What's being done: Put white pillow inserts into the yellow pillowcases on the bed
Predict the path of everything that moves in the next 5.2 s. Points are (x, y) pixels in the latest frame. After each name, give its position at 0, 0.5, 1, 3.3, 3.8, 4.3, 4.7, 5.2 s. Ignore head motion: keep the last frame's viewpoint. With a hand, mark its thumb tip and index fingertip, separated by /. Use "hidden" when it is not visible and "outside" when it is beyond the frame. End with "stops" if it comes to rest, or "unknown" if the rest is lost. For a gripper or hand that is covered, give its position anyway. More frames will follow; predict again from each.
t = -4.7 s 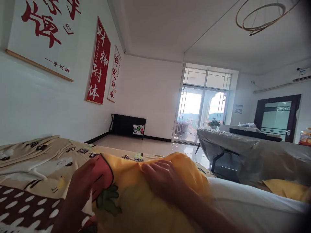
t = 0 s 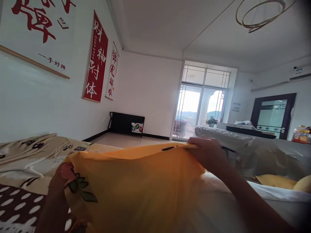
yellow printed pillowcase: (134, 188) (134, 188) (145, 180) (123, 185) (136, 184) (141, 176) (142, 189) (144, 195)
white pillow insert: (228, 206) (228, 206) (228, 206) (228, 206) (228, 206) outside outside outside
right hand: (182, 146)/(190, 156) (175, 156)/(165, 148) (139, 149)/(141, 153) (171, 148)/(173, 151) (212, 172)/(214, 166) (221, 149)/(219, 148) (229, 160)/(232, 167) (234, 183)/(229, 183)

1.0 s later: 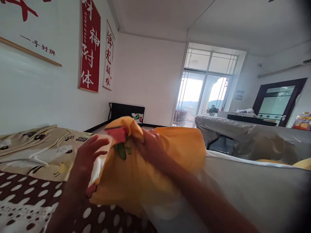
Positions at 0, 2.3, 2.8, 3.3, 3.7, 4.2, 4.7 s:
yellow printed pillowcase: (143, 168) (122, 173) (134, 172) (139, 165) (139, 177) (140, 183) (121, 211)
white pillow insert: (233, 191) (233, 191) (233, 191) outside outside outside outside
right hand: (137, 139)/(138, 142) (171, 137)/(172, 141) (212, 159)/(214, 154) (222, 136)/(220, 136) (230, 148)/(232, 154) (233, 170)/(228, 170) (188, 164)/(188, 164)

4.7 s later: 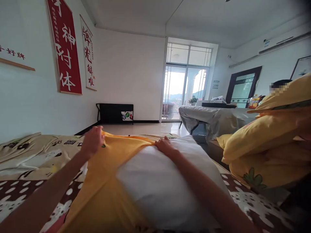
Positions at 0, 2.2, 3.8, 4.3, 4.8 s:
yellow printed pillowcase: (104, 181) (105, 183) hidden (105, 177) (103, 169)
white pillow insert: (168, 184) (162, 169) hidden (170, 185) (166, 185)
left hand: (110, 142)/(111, 138) (141, 181)/(138, 186) unknown

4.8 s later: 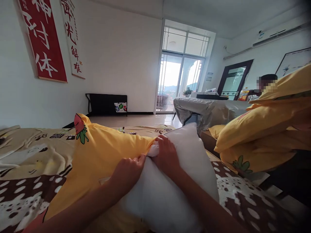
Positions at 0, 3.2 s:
yellow printed pillowcase: (95, 165) (139, 133)
white pillow insert: (168, 181) (139, 168)
left hand: (136, 163)/(140, 162) (123, 148)/(119, 146)
right hand: (152, 151)/(153, 141) (155, 141)/(155, 137)

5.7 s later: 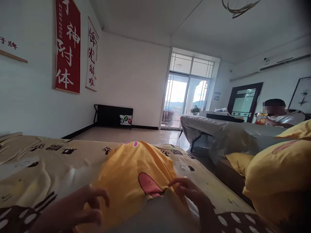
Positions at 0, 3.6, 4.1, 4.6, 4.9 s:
yellow printed pillowcase: (136, 178) (148, 155) (148, 155) (146, 176) (145, 159)

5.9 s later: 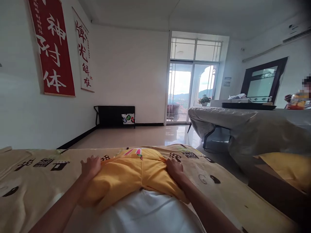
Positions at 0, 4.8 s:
yellow printed pillowcase: (136, 173) (124, 232)
white pillow insert: (143, 214) outside

